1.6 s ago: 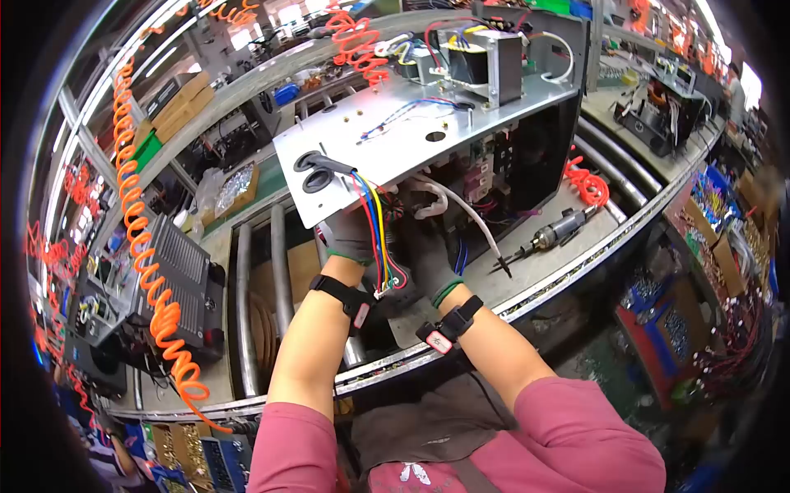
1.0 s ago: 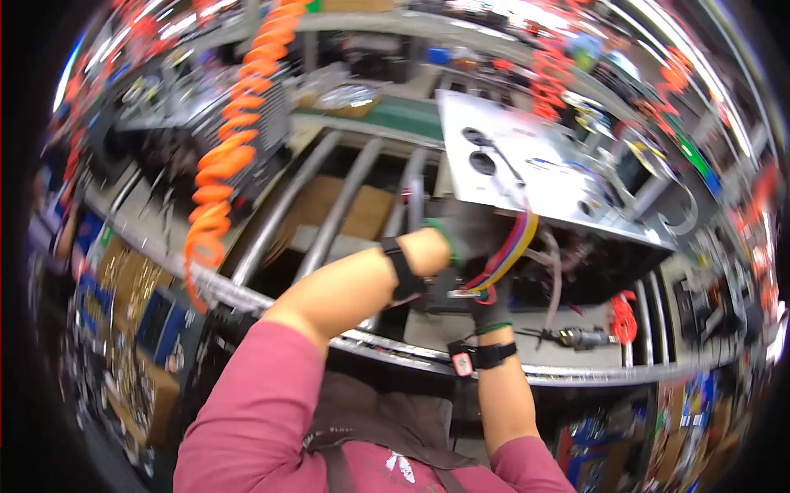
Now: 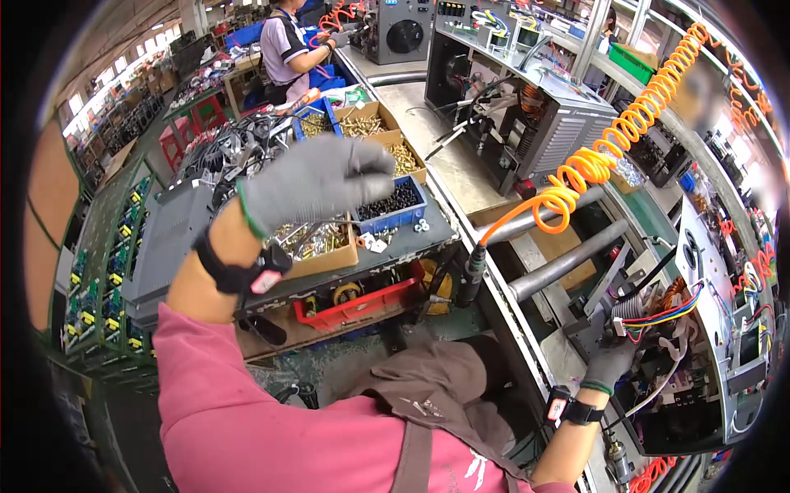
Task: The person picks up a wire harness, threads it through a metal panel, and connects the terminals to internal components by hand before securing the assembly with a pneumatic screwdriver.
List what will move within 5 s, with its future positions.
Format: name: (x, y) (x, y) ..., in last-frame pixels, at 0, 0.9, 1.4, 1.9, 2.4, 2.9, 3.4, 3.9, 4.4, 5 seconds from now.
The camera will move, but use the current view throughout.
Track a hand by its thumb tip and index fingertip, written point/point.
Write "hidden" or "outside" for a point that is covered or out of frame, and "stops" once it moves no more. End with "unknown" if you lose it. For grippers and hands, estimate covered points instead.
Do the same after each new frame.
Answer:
square copper terminal piece: (377, 244) (377, 244) (377, 244) (370, 242) (378, 247) (388, 253) (415, 261) (432, 275) (457, 292) (535, 345)
left hand: (384, 185)/(385, 174) (372, 140)/(370, 137) (372, 130)/(372, 125) (386, 45)/(392, 51) (273, 161)/(281, 158) (311, 253)/(309, 245) (314, 247)/(308, 244) (290, 187)/(292, 191) (281, 199)/(281, 192) (282, 195)/(278, 189)
right hand: (625, 333)/(629, 322) (525, 356)/(527, 347) (441, 293)/(441, 279) (378, 256)/(381, 243) (389, 265)/(385, 256) (392, 259)/(389, 250) (419, 266)/(415, 261) (437, 277)/(429, 271) (462, 293)/(452, 288) (576, 363)/(583, 354)

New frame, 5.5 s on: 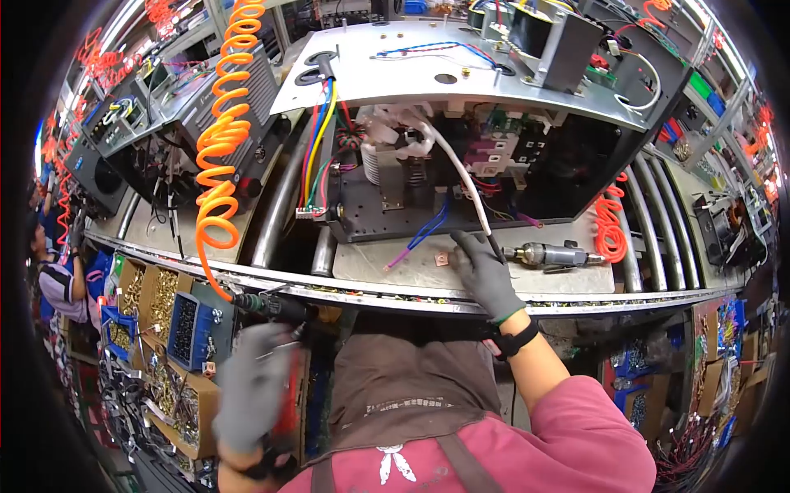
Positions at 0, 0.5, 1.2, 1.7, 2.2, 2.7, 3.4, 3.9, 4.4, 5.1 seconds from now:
black and red wire harness: hidden hidden hidden hidden (686, 481) hidden (695, 472) (683, 271) (591, 315) (608, 291)
left hand: (285, 349)/(279, 331) (446, 265)/(449, 246) (457, 250)/(443, 225) unknown
right hand: (456, 250)/(456, 237) (620, 391)/(620, 384) (695, 452)/(697, 456) unknown

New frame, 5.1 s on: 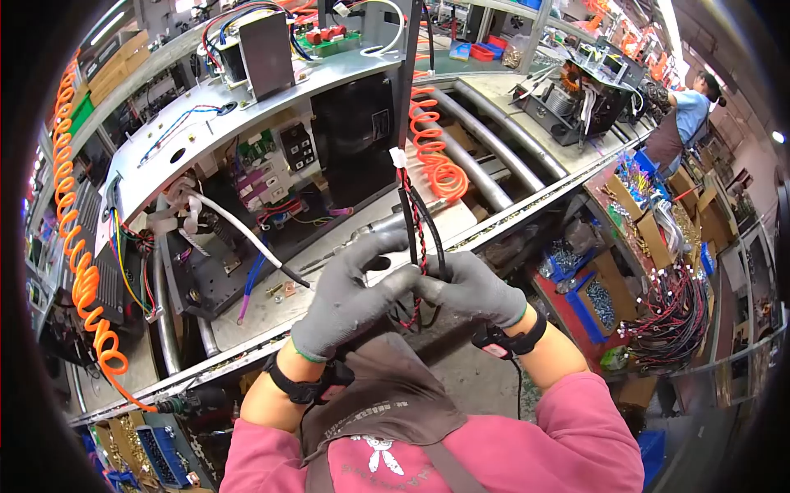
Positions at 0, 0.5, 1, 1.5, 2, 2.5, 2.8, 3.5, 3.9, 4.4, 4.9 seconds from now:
black and red wire harness: (420, 240) (439, 212) (510, 254) (524, 261) (538, 259) (529, 275) (520, 274) (425, 286) (475, 241) (391, 196) outside
left hand: (409, 271)/(408, 237) (420, 225)/(426, 203) (374, 314)/(386, 298) (404, 327)/(416, 312) (409, 305)/(427, 274) (406, 327)/(423, 318) (383, 332)/(394, 309) (389, 285)/(397, 272) (377, 309)/(388, 281) (208, 331)/(234, 322) (111, 263)/(109, 255)
right hand: (413, 285)/(402, 280) (410, 272)/(402, 268) (563, 126)/(536, 149) (596, 113)/(582, 132) (607, 118)/(595, 135) (634, 140)/(623, 148) (633, 161)/(617, 171) (567, 295)/(520, 284) (475, 249)/(449, 212) (226, 309)/(208, 288) (137, 81)/(146, 85)

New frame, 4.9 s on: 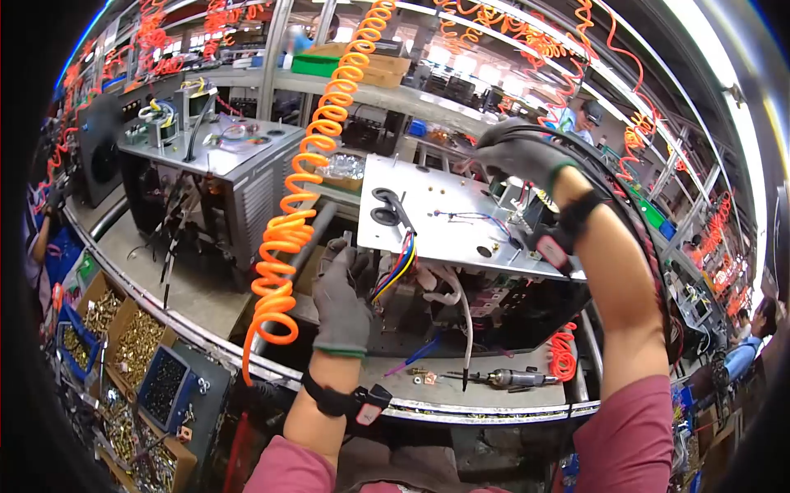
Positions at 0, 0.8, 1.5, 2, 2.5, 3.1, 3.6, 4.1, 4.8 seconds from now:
black and red wire harness: (592, 166) (518, 169) (525, 126) (443, 140) (442, 177) (448, 173) (429, 173) (435, 174) (386, 230)
left hand: (342, 248)/(339, 238) (380, 185)/(391, 185) (373, 192)/(374, 186) (345, 230)/(336, 221) (357, 329)/(358, 334) (365, 318)/(363, 318) (351, 266)/(350, 263) (363, 257)/(365, 252) (371, 275)/(375, 263)
right hand: (483, 155)/(482, 164) (429, 164)/(432, 165) (434, 100)/(440, 123) (441, 97)/(442, 110) (470, 186)/(455, 151) (411, 356)/(406, 327) (362, 285)/(361, 271) (367, 284)/(370, 265) (371, 285)/(368, 275)

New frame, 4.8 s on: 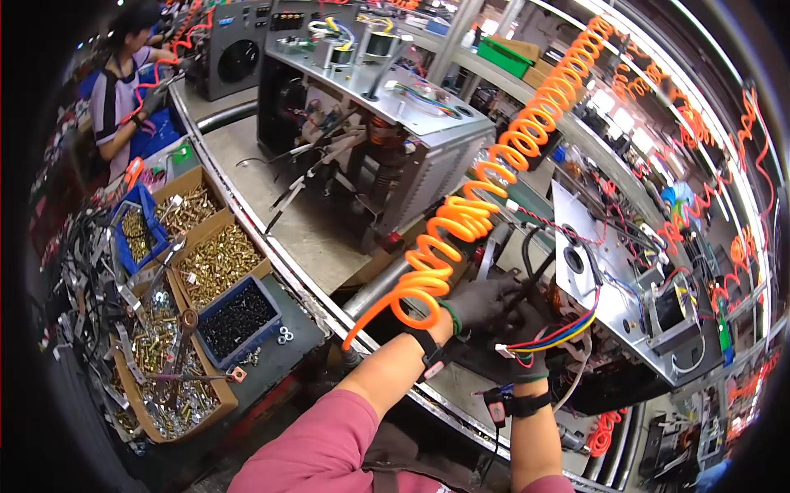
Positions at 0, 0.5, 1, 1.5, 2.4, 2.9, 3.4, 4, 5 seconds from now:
black and red wire harness: (543, 261) (539, 273) (531, 311) (535, 320) (526, 349) (522, 296) (524, 283) (528, 280) (528, 289)
left hand: (513, 297)/(517, 287) (511, 290)/(515, 278) (502, 347)/(500, 333) (526, 357)/(519, 349) (496, 300)/(495, 299) (385, 174)/(373, 175) (413, 160)/(415, 153) (408, 160)/(402, 151) (442, 248)/(424, 234)
right hand: (512, 309)/(512, 297) (497, 347)/(500, 334) (502, 364)/(503, 350) (514, 363)/(507, 356) (513, 380)/(507, 378) (506, 368)/(502, 366) (497, 365)/(497, 365) (497, 367)/(497, 367) (505, 366)/(505, 361)

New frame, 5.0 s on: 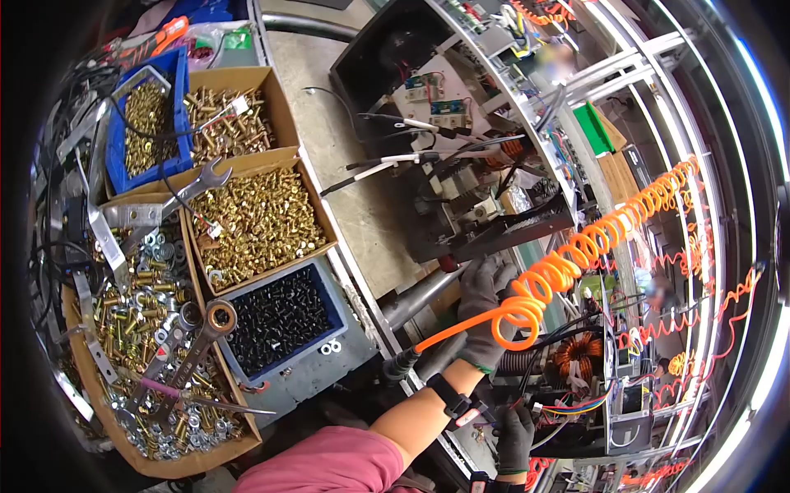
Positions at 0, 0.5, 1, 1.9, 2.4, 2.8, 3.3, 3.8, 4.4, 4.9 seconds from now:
black and red wire harness: (543, 348) (554, 351) (541, 381) (536, 369) (550, 377) (540, 386) (533, 385) (532, 384) (528, 384) (542, 391)
brass bolt: hidden hidden hidden hidden hidden hidden (502, 434) (512, 429) (525, 424) (531, 426)
left hand: (510, 297)/(499, 277) (537, 365)/(532, 354) (526, 412)/(518, 411) (523, 358)/(531, 341) (569, 352)/(565, 351) (536, 381)/(537, 369) (528, 405)/(516, 400) (528, 403)/(517, 397) (516, 406)/(512, 393) (532, 407)/(523, 408)
right hand: (513, 409)/(510, 404) (521, 412)/(517, 408) (522, 415)/(513, 405) (530, 406)/(524, 397) (536, 390)/(527, 384) (535, 405)/(526, 397) (508, 442)/(511, 434) (484, 431)/(489, 425) (524, 431)/(529, 424) (534, 435)/(538, 427)

